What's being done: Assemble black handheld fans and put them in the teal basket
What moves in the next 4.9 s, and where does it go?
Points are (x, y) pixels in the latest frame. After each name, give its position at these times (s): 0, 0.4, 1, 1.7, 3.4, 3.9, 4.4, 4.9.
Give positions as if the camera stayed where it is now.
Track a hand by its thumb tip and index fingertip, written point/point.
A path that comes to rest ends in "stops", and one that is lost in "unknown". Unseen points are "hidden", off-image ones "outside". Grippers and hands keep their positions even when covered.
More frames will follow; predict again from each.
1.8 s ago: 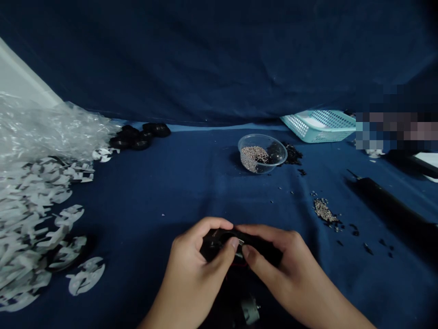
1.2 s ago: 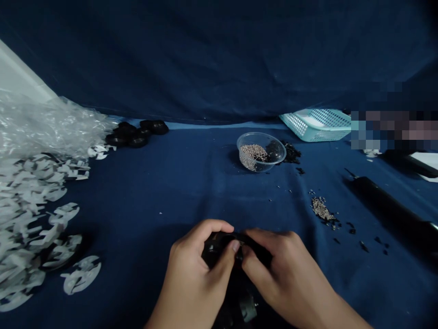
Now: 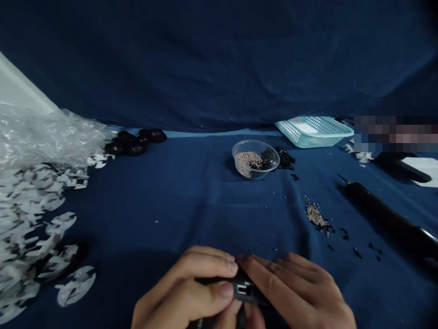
black housing shell with wired motor: (241, 289) (236, 274) (231, 253) (232, 257) hidden (227, 250) stops
right hand: (258, 287)/(235, 260) (253, 286)/(233, 260) (239, 273)/(221, 276) (233, 290)/(218, 272) unknown

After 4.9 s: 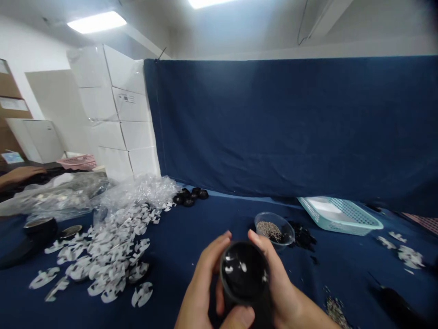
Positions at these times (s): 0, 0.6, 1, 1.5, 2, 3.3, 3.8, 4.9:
black handheld fan body: (245, 281) (230, 254) (228, 249) (207, 258) (188, 263) (223, 272) (212, 268) (211, 270)
white plastic fan blade: hidden hidden hidden hidden (155, 220) (230, 240) (221, 236) (215, 243)
right hand: (248, 228)/(219, 248) (247, 270)/(244, 231) (247, 267)/(243, 229) (228, 266)/(223, 249) (154, 221)/(158, 215) (234, 232)/(233, 234) (221, 229)/(219, 231) (221, 243)/(217, 244)

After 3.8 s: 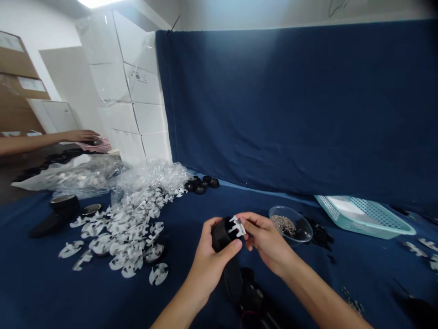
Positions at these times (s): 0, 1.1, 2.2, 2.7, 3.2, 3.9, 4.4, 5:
black handheld fan body: (229, 258) (228, 260) (191, 241) (207, 258) (206, 262) (203, 256) (203, 263) (202, 264)
white plastic fan blade: (237, 227) (233, 233) (191, 221) (205, 221) hidden hidden hidden hidden
round black cap with metal mesh: hidden hidden (198, 181) (216, 224) (217, 230) (217, 230) (220, 240) (216, 237)
left hand: (240, 239)/(226, 222) (240, 245)/(225, 224) (192, 218)/(197, 225) (194, 221)/(215, 231) (197, 221)/(215, 224) (203, 222)/(208, 221) (205, 221)/(212, 226) (201, 220)/(210, 219)
right hand: (238, 219)/(234, 221) (240, 234)/(234, 235) (187, 187)/(190, 182) (215, 239)/(217, 212) (225, 244)/(204, 221) (212, 245)/(211, 232) (225, 251)/(209, 235) (198, 249)/(198, 210)

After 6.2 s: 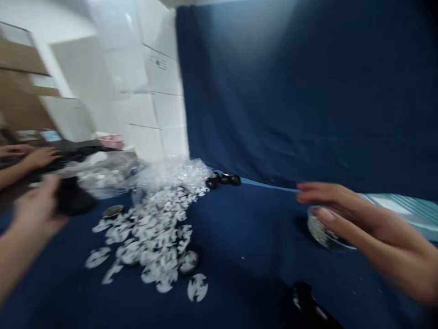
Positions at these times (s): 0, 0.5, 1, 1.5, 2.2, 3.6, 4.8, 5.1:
black housing shell with wired motor: (313, 309) (313, 309) (331, 324) outside outside outside (350, 323) (348, 322)
small black switch piece: hidden hidden hidden hidden hidden (376, 238) outside (366, 328)
right hand: (315, 216)/(298, 197) outside/(339, 300) outside/(330, 308) outside/(337, 317) outside/(377, 295) (369, 234)/(368, 226) outside/(372, 325) outside/(357, 318)

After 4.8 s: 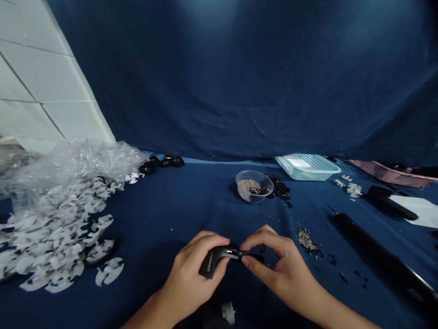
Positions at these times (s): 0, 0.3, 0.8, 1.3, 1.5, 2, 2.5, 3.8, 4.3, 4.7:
black housing shell with wired motor: (229, 255) (228, 256) (225, 252) (223, 250) (220, 250) (221, 250) (229, 255) (229, 251) (229, 254) (230, 257)
small black switch piece: (243, 253) (239, 254) (235, 254) (232, 244) (226, 245) (224, 240) hidden hidden hidden hidden
left hand: (222, 256)/(228, 243) (221, 258)/(229, 244) (221, 253)/(226, 238) (220, 252)/(224, 234) (219, 252)/(223, 233) (219, 250)/(221, 230) (221, 246)/(228, 237) (222, 244)/(228, 244) (222, 246)/(227, 247) (222, 249)/(227, 251)
right hand: (246, 259)/(240, 251) (243, 260)/(233, 250) (244, 255)/(226, 255) (234, 249)/(228, 241) (226, 250)/(222, 246) (230, 244)/(219, 237) (228, 240)/(219, 240) (231, 244)/(222, 244) (231, 247)/(227, 251) (231, 252)/(224, 250)

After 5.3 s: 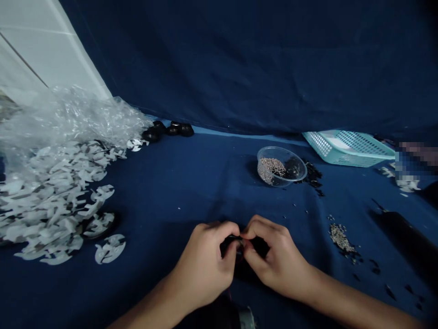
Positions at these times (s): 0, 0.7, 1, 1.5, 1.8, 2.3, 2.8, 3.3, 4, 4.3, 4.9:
black housing shell with wired motor: (242, 249) (243, 248) (241, 248) (239, 249) (242, 248) (246, 251) (241, 254) (246, 252) (248, 261) (244, 255) (246, 263)
left hand: (236, 242)/(245, 245) (234, 244)/(244, 242) (228, 242)/(239, 248) (223, 243)/(235, 252) (227, 241)/(240, 241) (228, 246)/(241, 240) (224, 246)/(233, 240) (225, 240)/(230, 234) (223, 245)/(229, 242) (223, 241)/(223, 231) (229, 250)/(225, 239)
right hand: (249, 247)/(246, 249) (245, 252)/(240, 248) (243, 251)/(239, 247) (244, 251)/(240, 251) (246, 250)/(238, 240) (246, 242)/(232, 238) (236, 239)/(229, 257) (239, 234)/(234, 257) (231, 241)/(229, 262) (237, 232)/(228, 263) (231, 230)/(221, 276)

